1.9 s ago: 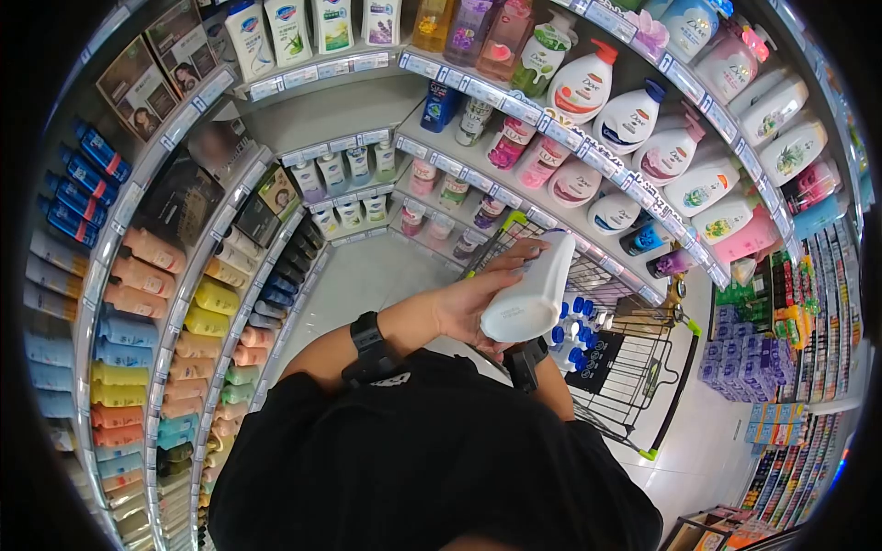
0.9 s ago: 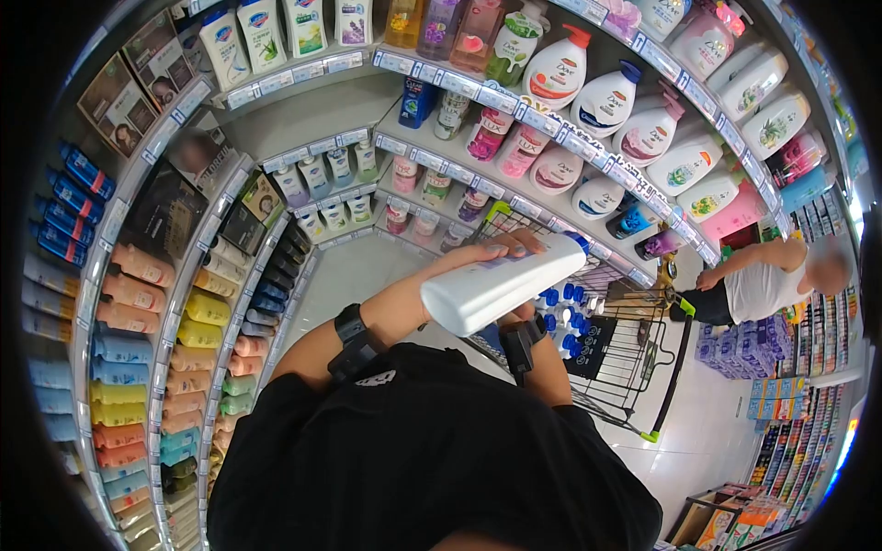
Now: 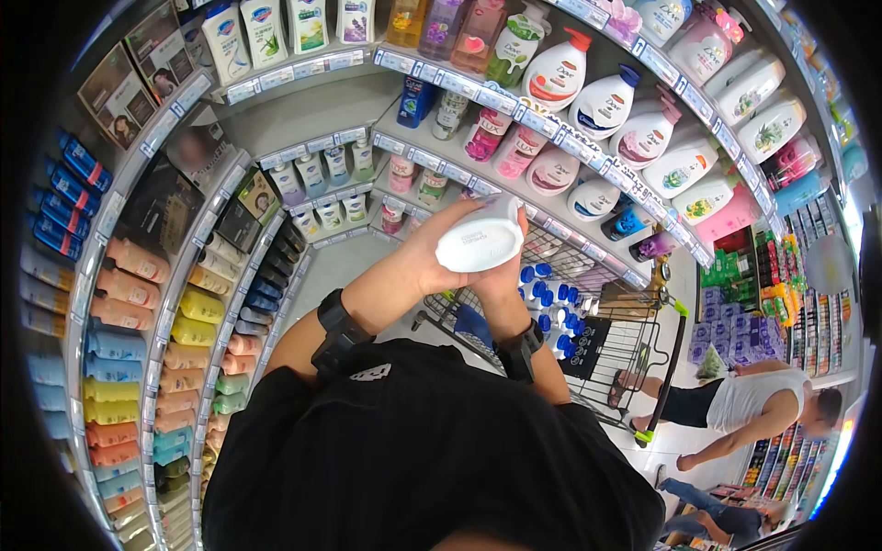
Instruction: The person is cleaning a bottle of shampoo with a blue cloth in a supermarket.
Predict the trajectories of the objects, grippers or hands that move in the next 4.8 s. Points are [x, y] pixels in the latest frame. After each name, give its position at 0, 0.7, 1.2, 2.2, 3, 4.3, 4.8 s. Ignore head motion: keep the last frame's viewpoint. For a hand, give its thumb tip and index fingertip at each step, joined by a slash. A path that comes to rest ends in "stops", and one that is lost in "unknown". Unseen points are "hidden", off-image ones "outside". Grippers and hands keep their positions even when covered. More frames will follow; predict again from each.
white blue-capped bottle with green label: [482, 237] [474, 237] [482, 241] [450, 232] [355, 224] [378, 227] [347, 239]
left hand: [475, 202]/[501, 213] [471, 209]/[496, 219] [470, 211]/[497, 225] [436, 218]/[465, 220] [350, 224]/[366, 210] [353, 282]/[346, 243] [317, 277]/[359, 266]
right hand: [527, 212]/[485, 197] [518, 210]/[482, 204] [520, 213]/[482, 203] [491, 189]/[440, 181] [372, 175]/[347, 172] [389, 212]/[394, 203] [361, 221]/[371, 196]

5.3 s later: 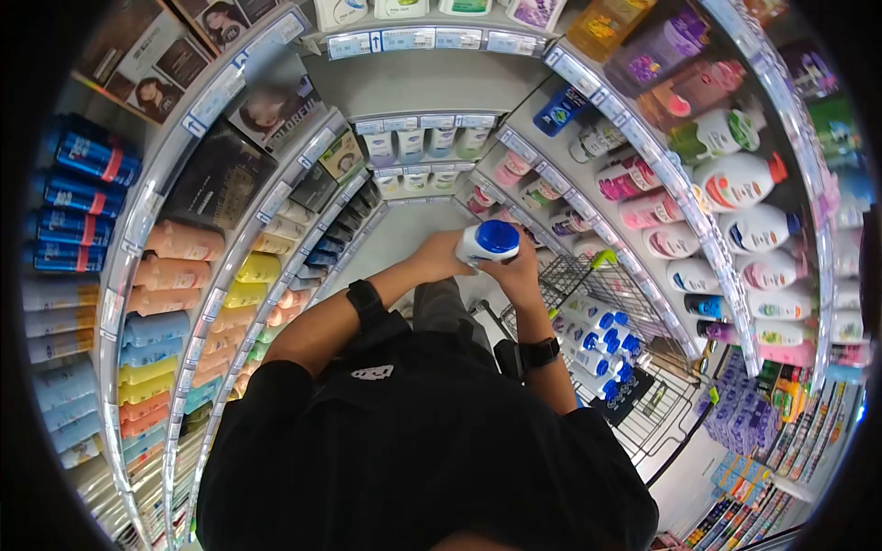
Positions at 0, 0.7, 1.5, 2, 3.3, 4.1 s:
white blue-capped bottle with green label: [488, 242] [504, 107] hidden hidden hidden [505, 66]
left hand: [471, 274]/[478, 243] [489, 117]/[488, 92] [494, 64]/[491, 56] [482, 73]/[478, 78] [475, 260]/[471, 263] [596, 378]/[591, 382]
right hand: [478, 265]/[490, 228] [506, 113]/[511, 89] [498, 67]/[505, 57] [491, 74]/[498, 71] [477, 290]/[482, 279] [591, 429]/[591, 426]

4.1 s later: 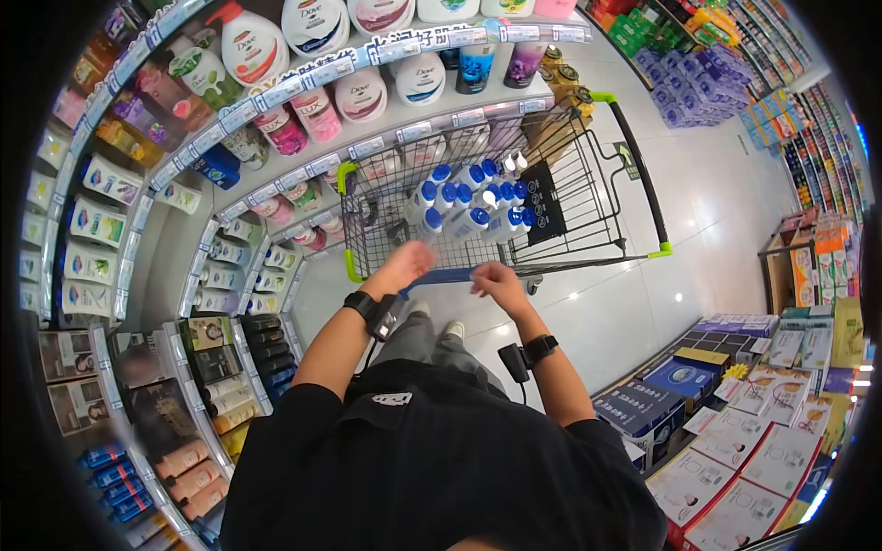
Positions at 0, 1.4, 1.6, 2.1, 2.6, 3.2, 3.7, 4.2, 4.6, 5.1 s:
white blue-capped bottle with lavender label: [427, 226] [435, 206] [463, 190] [453, 254] [286, 346] [212, 409] [219, 381] [243, 333] [249, 319] [260, 313]
left hand: [422, 246]/[428, 252] [426, 228]/[431, 199] [456, 220]/[459, 200] [468, 259]/[463, 224] [275, 387]/[273, 327] [166, 400]/[191, 385] [171, 371]/[202, 366] [209, 322]/[235, 293] [218, 309]/[239, 280] [222, 302]/[245, 275]
right hand: [474, 282]/[474, 279] [436, 211]/[441, 200] [467, 188]/[472, 170] [496, 293]/[438, 301] [349, 398]/[322, 364] [223, 424]/[189, 444] [220, 382]/[196, 410] [219, 326]/[194, 381] [226, 308]/[197, 358] [234, 304]/[205, 346]

